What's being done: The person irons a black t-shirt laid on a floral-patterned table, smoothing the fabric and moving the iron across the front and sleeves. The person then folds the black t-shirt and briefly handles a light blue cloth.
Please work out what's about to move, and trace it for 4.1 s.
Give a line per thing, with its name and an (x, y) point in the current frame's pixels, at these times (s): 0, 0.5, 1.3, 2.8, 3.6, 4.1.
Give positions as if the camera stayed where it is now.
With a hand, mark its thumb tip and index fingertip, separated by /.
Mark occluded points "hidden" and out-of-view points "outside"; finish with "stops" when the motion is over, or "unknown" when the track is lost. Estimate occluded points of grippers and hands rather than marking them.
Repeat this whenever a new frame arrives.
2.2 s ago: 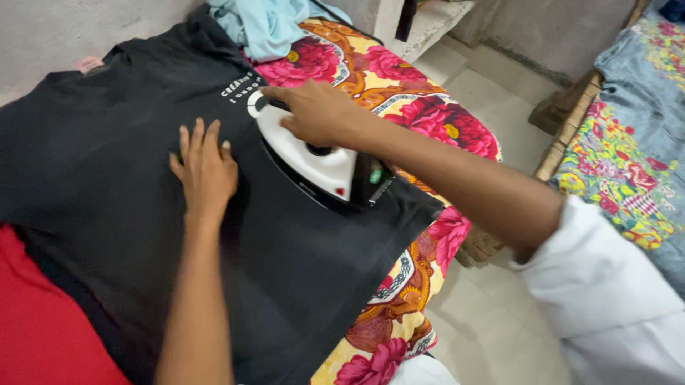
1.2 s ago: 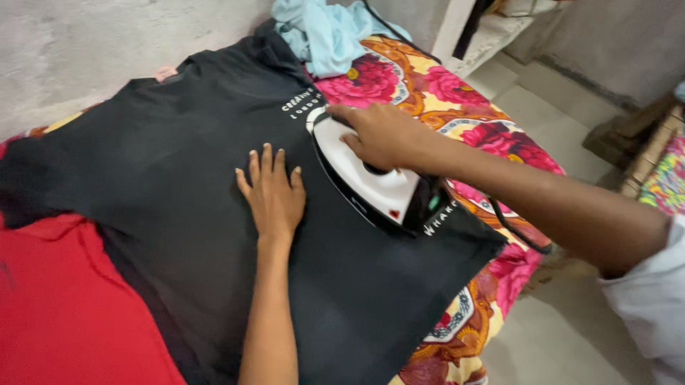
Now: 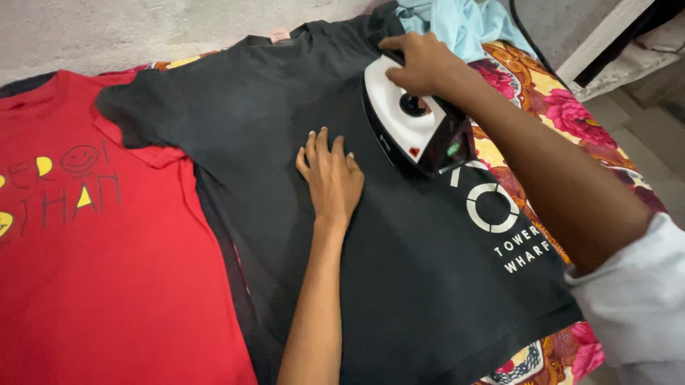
white and black corded electric iron: (415, 112) (427, 181) (389, 154) (293, 133) (260, 143) (257, 110)
left hand: (348, 156)/(338, 139) (322, 150)/(314, 131) (294, 145)/(288, 127) (215, 163)/(216, 144) (199, 166)/(183, 140) (191, 175)/(175, 151)
right hand: (394, 74)/(385, 44) (399, 144)/(383, 111) (362, 117)/(347, 88) (258, 97)/(237, 65) (218, 108)/(193, 80) (222, 72)/(201, 49)

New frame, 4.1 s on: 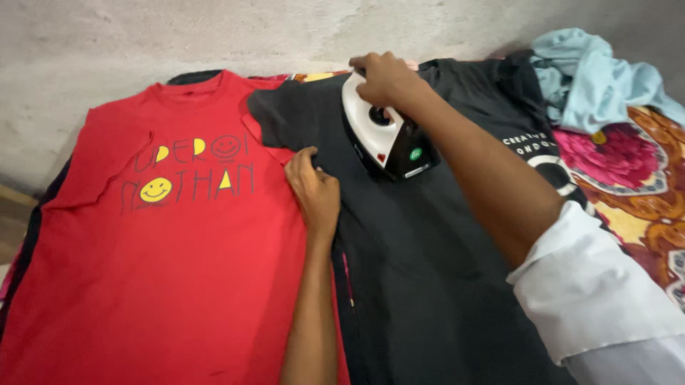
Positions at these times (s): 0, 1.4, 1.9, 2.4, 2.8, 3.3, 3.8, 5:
white and black corded electric iron: (385, 125) (520, 193) (565, 192) (585, 205) (548, 203) (527, 187) (496, 145) (488, 132)
left hand: (317, 172)/(312, 149) (484, 160)/(512, 119) (567, 169)/(587, 142) (603, 166)/(596, 148) (544, 173)/(560, 151) (466, 149)/(479, 116) (426, 164)/(420, 143) (416, 164)/(417, 143)
right hand: (367, 87)/(353, 63) (503, 158)/(505, 106) (632, 351)/(638, 336) outside (629, 354)/(625, 328) (529, 174)/(548, 125) (490, 130)/(490, 87) (491, 127)/(485, 84)

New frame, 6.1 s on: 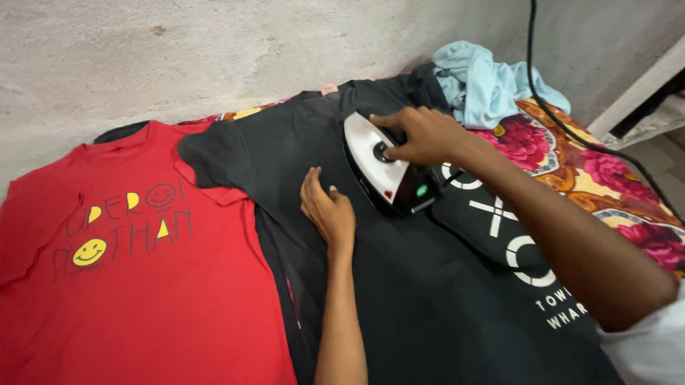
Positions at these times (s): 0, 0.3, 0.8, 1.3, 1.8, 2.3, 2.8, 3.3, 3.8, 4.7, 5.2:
white and black corded electric iron: (389, 161) (361, 127) (373, 199) (314, 146) (312, 167) (295, 178) (305, 166) (420, 148) (401, 99) (529, 289) (451, 240)
left hand: (333, 189)/(316, 168) (332, 189)/(317, 169) (287, 187)/(279, 172) (264, 209)/(240, 192) (256, 209)/(228, 190) (255, 217)/(231, 199) (261, 215)/(238, 196) (325, 207)/(311, 188) (354, 210)/(333, 186) (343, 213)/(325, 190) (317, 231)/(311, 208)
right hand: (388, 158)/(374, 119) (359, 119)/(347, 84) (383, 195)/(350, 151) (308, 134)/(288, 91) (306, 162)/(286, 112) (277, 154)/(262, 113) (291, 138)/(274, 114) (413, 117)/(406, 91) (400, 73)/(383, 46) (531, 260)/(498, 215) (455, 216)/(450, 189)

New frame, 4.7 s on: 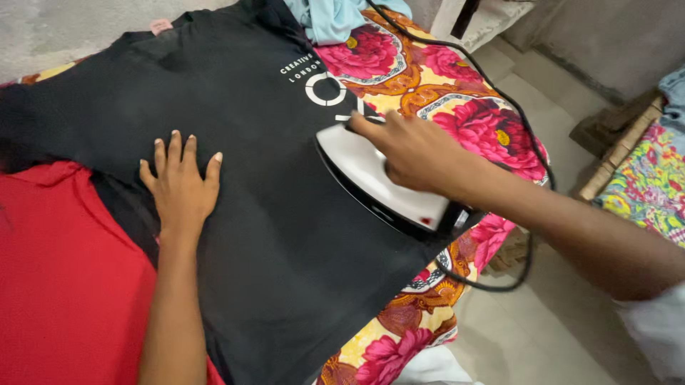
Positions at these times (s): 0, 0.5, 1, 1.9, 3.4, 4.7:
white and black corded electric iron: (391, 180) (323, 156) (308, 248) (250, 174) (307, 153) (250, 136)
left hand: (217, 158)/(189, 138) (189, 182)/(176, 160) (148, 196)/(157, 170) (112, 190)/(115, 166) (158, 186)/(154, 171) (192, 188)/(159, 158)
right hand: (389, 155)/(353, 119) (321, 132)/(310, 104) (333, 237)/(293, 221) (248, 157)/(218, 138) (306, 126)/(277, 108) (238, 108)/(212, 95)

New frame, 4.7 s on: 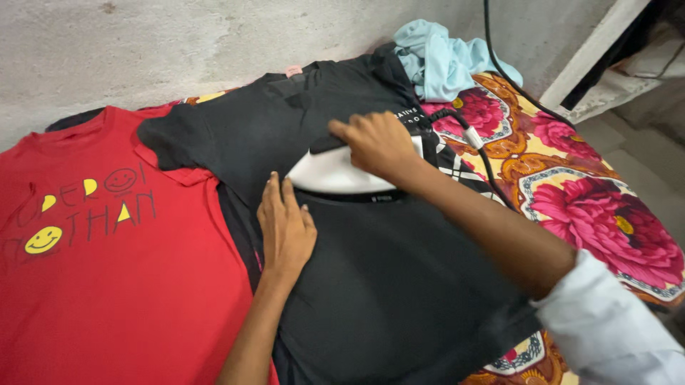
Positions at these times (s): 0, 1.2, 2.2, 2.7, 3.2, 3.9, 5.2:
white and black corded electric iron: (362, 169) (382, 158) (361, 135) (354, 155) (348, 136) (376, 137) (556, 129)
left hand: (304, 207)/(284, 177) (289, 210)/(281, 174) (280, 210)/(279, 179) (279, 212)/(272, 177) (279, 208)/(273, 175) (282, 206)/(276, 175) (382, 179)/(384, 155)
right hand: (357, 143)/(338, 129) (377, 134)/(365, 115) (357, 99)/(347, 89) (348, 126)/(334, 111) (342, 104)/(328, 91) (374, 105)/(365, 92) (608, 119)/(625, 98)

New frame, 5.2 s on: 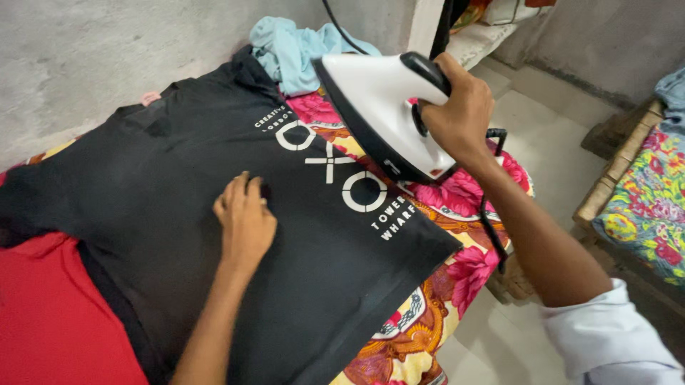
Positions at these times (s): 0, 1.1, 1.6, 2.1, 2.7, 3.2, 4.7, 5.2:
white and black corded electric iron: (394, 115) (473, 103) (434, 92) (405, 81) (411, 87) stops
left hand: (261, 202)/(256, 178) (290, 195)/(282, 179) (292, 196)/(282, 179) (295, 196)/(286, 180) (295, 196)/(286, 181) (293, 197)/(284, 181) (271, 162)/(265, 157) (261, 145)/(253, 137)
right hand: (426, 98)/(431, 77) (472, 159)/(482, 133) (437, 164)/(454, 127) (425, 162)/(416, 128) (453, 163)/(435, 151) (451, 185)/(429, 156) (298, 160)/(295, 153) (253, 94)/(248, 83)

